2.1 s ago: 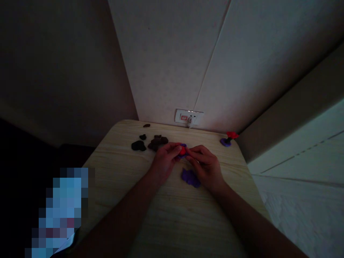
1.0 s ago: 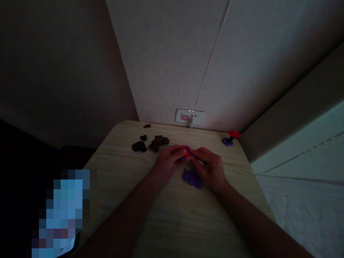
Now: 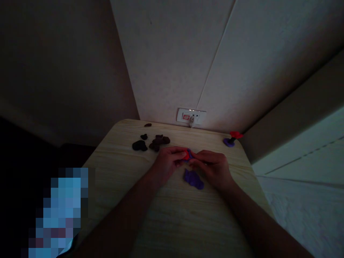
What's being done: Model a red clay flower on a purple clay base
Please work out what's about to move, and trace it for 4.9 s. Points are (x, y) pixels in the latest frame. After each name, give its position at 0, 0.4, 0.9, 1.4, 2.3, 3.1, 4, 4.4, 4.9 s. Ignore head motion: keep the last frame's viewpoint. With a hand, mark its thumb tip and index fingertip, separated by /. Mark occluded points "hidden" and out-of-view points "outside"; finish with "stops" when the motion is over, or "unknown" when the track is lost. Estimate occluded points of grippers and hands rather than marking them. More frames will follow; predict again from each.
right hand: (190, 162)/(187, 159) (189, 165)/(194, 161) (187, 163)/(187, 153) (188, 159)/(186, 148) (187, 158)/(184, 151) (186, 158)/(186, 152) (191, 153)/(190, 148) (191, 150)/(191, 150) (192, 148)/(192, 149)

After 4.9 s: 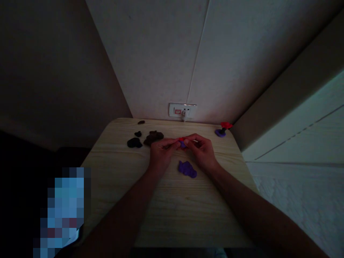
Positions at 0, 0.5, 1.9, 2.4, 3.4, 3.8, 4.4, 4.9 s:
left hand: (181, 143)/(180, 140) (181, 143)/(175, 133) (185, 145)/(178, 137) (179, 142)/(173, 132) (183, 145)/(183, 141) (183, 144)/(183, 139) (180, 146)/(181, 144) (180, 147)/(181, 146)
right hand: (184, 141)/(184, 142) (183, 142)/(183, 141) (184, 141)/(186, 137) (182, 145)/(183, 139) (183, 144)/(183, 140) (184, 141)/(187, 140) (181, 146)/(179, 143) (180, 149)/(178, 148)

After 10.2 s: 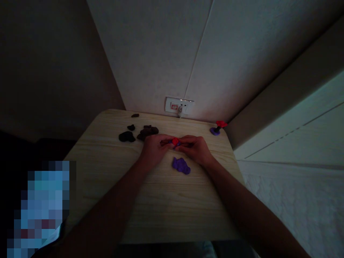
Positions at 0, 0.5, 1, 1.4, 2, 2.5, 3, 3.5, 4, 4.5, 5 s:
right hand: (175, 149)/(174, 143) (174, 147)/(174, 140) (175, 147)/(173, 141) (175, 147)/(173, 141) (176, 147)/(173, 141) (176, 147)/(175, 138) (177, 145)/(182, 139) (178, 141)/(176, 134) (177, 141)/(179, 136) stops

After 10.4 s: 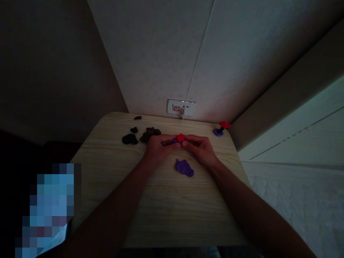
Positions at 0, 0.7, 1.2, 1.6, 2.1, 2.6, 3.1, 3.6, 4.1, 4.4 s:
small red clay flower bud on purple base: (180, 139) (181, 138) (180, 138) (179, 138) (179, 137) (181, 140) (181, 141) (187, 139) (200, 138) (227, 142)
left hand: (183, 145)/(181, 137) (181, 139)/(179, 136) (181, 140)/(177, 136) (181, 141)/(176, 138) (180, 139)/(175, 137) (181, 142)/(177, 141) (174, 139)/(174, 136) (171, 136)/(172, 135) (173, 136)/(172, 135) (174, 136)/(172, 135)
right hand: (182, 144)/(180, 137) (183, 143)/(185, 139) (183, 140)/(182, 137) (182, 141)/(182, 140) (180, 144)/(183, 139) (179, 146)/(186, 143) (177, 149)/(182, 134) (182, 144)/(185, 135) (198, 145)/(201, 138) (223, 145)/(226, 140)

